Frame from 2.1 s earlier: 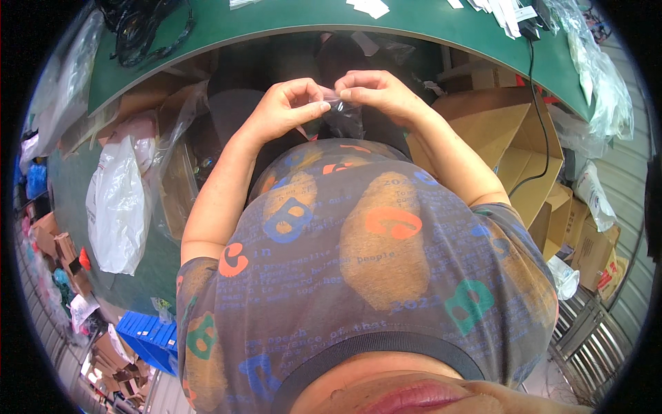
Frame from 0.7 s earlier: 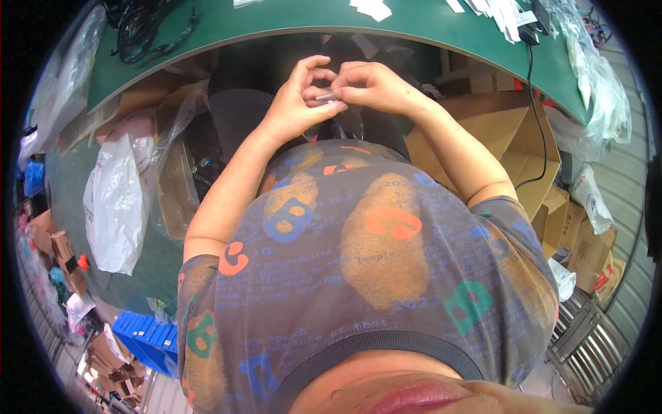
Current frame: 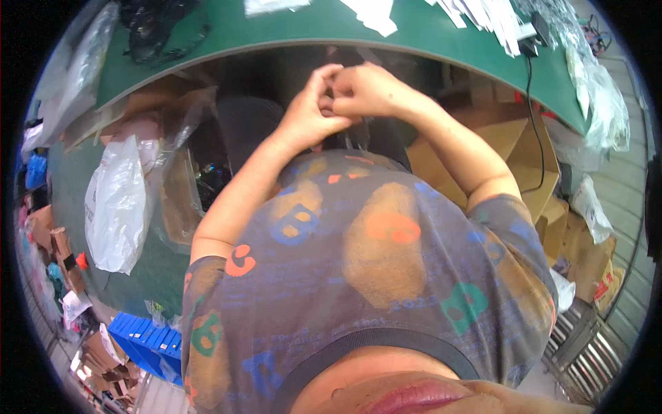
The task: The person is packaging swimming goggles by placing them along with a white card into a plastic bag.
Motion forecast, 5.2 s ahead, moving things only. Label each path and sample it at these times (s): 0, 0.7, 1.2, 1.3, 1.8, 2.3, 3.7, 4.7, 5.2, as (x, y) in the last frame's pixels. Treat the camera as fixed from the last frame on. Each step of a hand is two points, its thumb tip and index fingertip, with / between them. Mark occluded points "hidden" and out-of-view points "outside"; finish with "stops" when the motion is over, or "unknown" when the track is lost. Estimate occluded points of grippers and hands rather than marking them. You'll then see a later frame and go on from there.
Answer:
black swimming goggles packed in a clear bag: (350, 130) (355, 136) (352, 142) (354, 144) (358, 144) (383, 127) hidden hidden hidden
left hand: (349, 120)/(341, 70) (349, 127)/(349, 121) (351, 142)/(347, 130) (352, 142)/(350, 126) (352, 127)/(349, 118) (346, 111)/(347, 105) (138, 19)/(131, 19) unknown
right hand: (330, 108)/(348, 105) (363, 126)/(361, 117) (370, 134)/(373, 128) (374, 132)/(370, 122) (369, 129)/(359, 118) (391, 107)/(394, 101) (515, 69)/(511, 58) (441, 56)/(435, 29) (349, 50)/(318, 97)

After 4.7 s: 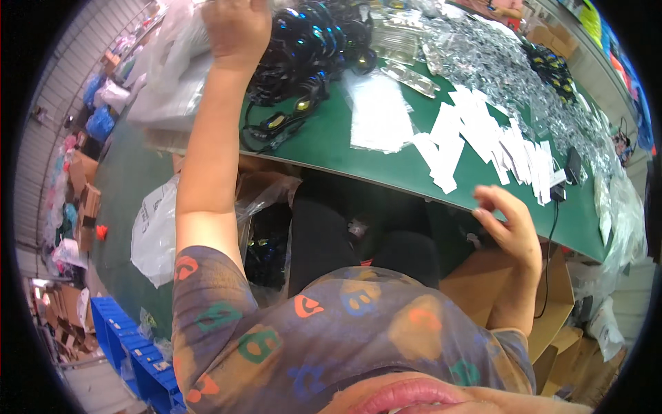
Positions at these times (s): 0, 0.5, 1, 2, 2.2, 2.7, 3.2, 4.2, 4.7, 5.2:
black swimming goggles with mirrored lenses: hidden (350, 202) (345, 221) (346, 226) (342, 229) (344, 230) (347, 221) (340, 214) (363, 236) (359, 232)
clear molded plastic goggle tray: (411, 80) (411, 80) (405, 74) (432, 65) (423, 72) (421, 81) (360, 228) (333, 214) (361, 233) (358, 230)
left hand: outside (331, 191)/(338, 173) (354, 222)/(360, 225) (350, 225)/(358, 210) (346, 229)/(354, 214) (348, 226)/(356, 213) (335, 212)/(359, 219) (332, 211)/(331, 201) (362, 237)/(366, 237) (359, 231)/(362, 234)
right hand: (479, 214)/(479, 191) (417, 206)/(388, 237) (417, 84)/(424, 81) (432, 92)/(441, 90) (441, 95)/(439, 95) (439, 86)/(441, 89) (368, 229)/(362, 206) (409, 261)/(399, 249) (469, 58)/(485, 58) (464, 71)/(462, 63)

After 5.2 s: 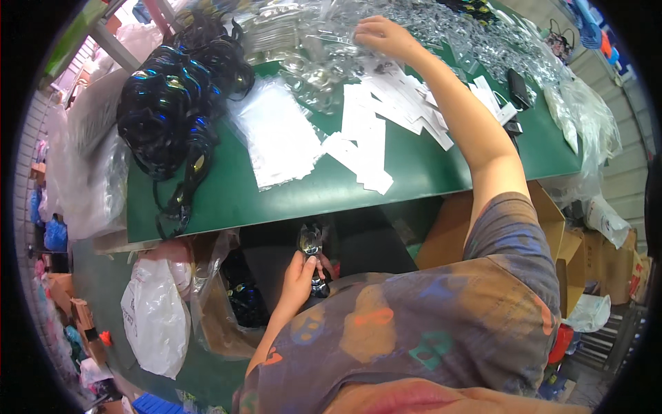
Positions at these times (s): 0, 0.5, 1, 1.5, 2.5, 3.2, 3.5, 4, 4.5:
black swimming goggles with mirrored lenses: (313, 260) (320, 268) (322, 266) (330, 263) (329, 266) (322, 263) (317, 266) (306, 275) (295, 271)
clear molded plastic goggle tray: (312, 257) (319, 265) (322, 263) (330, 261) (329, 263) (322, 259) (313, 262) (296, 268) hidden
white paper card: hidden hidden hidden hidden (369, 131) (334, 232) (318, 256) (306, 266) (290, 264)
left hand: (313, 259)/(317, 259) (322, 267)/(324, 267) (324, 268)/(329, 266) (329, 261)/(339, 258) (333, 271)/(340, 260) (323, 263)/(332, 256) (308, 265)/(327, 255) (309, 273)/(319, 255) (299, 271)/(301, 251)
right hand: (357, 39)/(353, 30) (359, 33)/(367, 27) (377, 67)/(375, 66) (339, 268)/(341, 262) (370, 121)/(383, 112) (343, 244)/(342, 243) (321, 267)/(326, 267) (331, 254)/(327, 249) (346, 255)/(333, 259)

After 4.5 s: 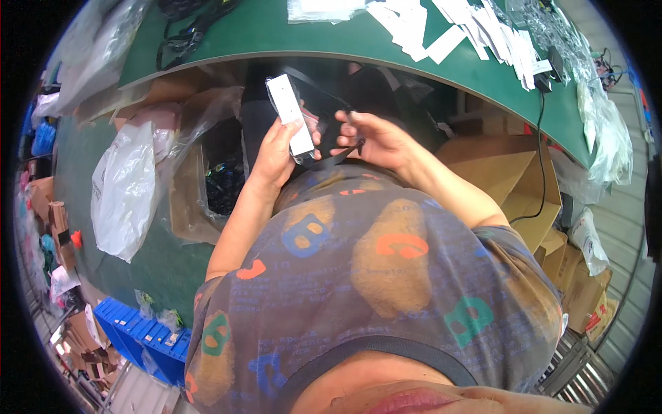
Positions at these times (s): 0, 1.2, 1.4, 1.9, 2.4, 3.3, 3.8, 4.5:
black swimming goggles with mirrored lenses: (295, 122) (331, 144) (327, 144) (294, 161) (293, 165) (298, 165) (307, 136) (348, 114)
white paper card: (291, 115) (327, 147) (325, 147) (293, 165) (290, 169) (295, 168) (305, 123) (352, 102)
left hand: (299, 120)/(306, 106) (330, 154)/(339, 144) (327, 144)/(339, 140) (297, 164)/(309, 161) (294, 169)/(306, 167) (295, 153)/(309, 171) (280, 132)/(302, 115) (310, 6)/outside
right hand: (358, 115)/(340, 119) (345, 99)/(351, 81) (345, 100)/(351, 84) (322, 111)/(317, 123) (319, 120)/(313, 114) (330, 145)/(307, 129) (320, 166)/(312, 150) (344, 128)/(345, 132)

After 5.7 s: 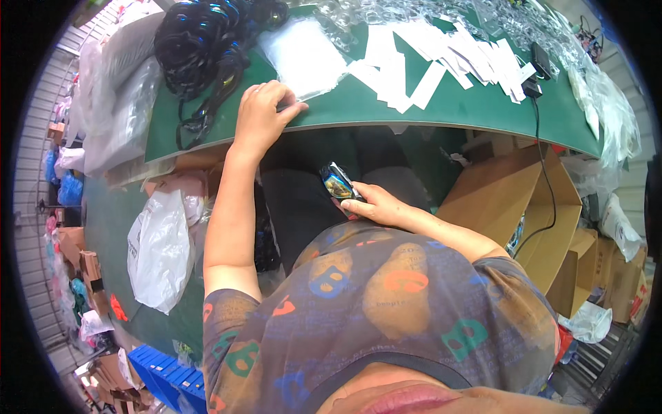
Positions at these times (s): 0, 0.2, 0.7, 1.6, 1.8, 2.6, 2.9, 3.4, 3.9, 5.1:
black swimming goggles with mirrored lenses: (343, 189) (346, 190) (365, 186) (359, 179) (355, 177) (360, 175) (352, 175) (342, 196) (336, 194) (337, 188)
white paper card: (344, 178) (348, 180) hidden hidden hidden (363, 165) (356, 166) (347, 190) hidden hidden
clear plastic bag: (304, 62) (301, 91) (319, 182) (340, 196) (342, 196) (340, 192) (333, 186) (329, 184) (315, 174) (324, 173)
left hand: (296, 101)/(289, 100) (295, 118)/(291, 114) (319, 191)/(318, 184) (347, 206)/(343, 204) (348, 207)/(344, 204) (328, 190)/(321, 185) (319, 185)/(321, 181) (319, 190)/(317, 188) (321, 199)/(319, 197) (323, 179)/(329, 174)
right hand: (344, 206)/(340, 199) (346, 204)/(342, 199) (363, 195)/(365, 199) (353, 196)/(351, 187) (354, 198)/(350, 190) (362, 196)/(360, 180) (352, 197)/(355, 181) (355, 209)/(354, 189) (335, 178)/(329, 198) (345, 212)/(339, 194)

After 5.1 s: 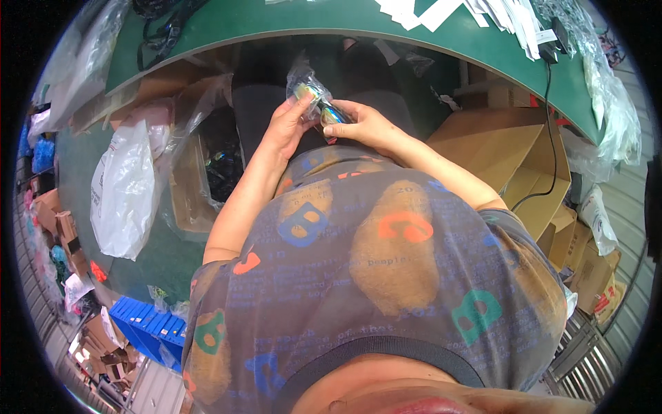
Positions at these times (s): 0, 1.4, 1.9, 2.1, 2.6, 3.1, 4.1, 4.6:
black swimming goggles with mirrored lenses: (320, 106) (328, 112) (332, 111) (330, 109) (332, 139) (332, 128) (339, 127) (346, 124)
clear plastic bag: (306, 88) (324, 106) (331, 106) (329, 106) (333, 138) (333, 124) (339, 121) (347, 117)
left hand: (304, 95)/(312, 91) (315, 111)/(315, 106) (339, 118)/(325, 111) (326, 112)/(314, 113) (333, 139)/(315, 139) (337, 136)/(337, 124) (334, 113)/(339, 107) (342, 107)/(340, 103)
right hand: (326, 133)/(321, 113) (336, 113)/(330, 104) (333, 98)/(338, 102) (339, 110)/(345, 109) (331, 104)/(319, 128) (332, 94)/(317, 112) (339, 93)/(327, 108) (352, 97)/(347, 95)

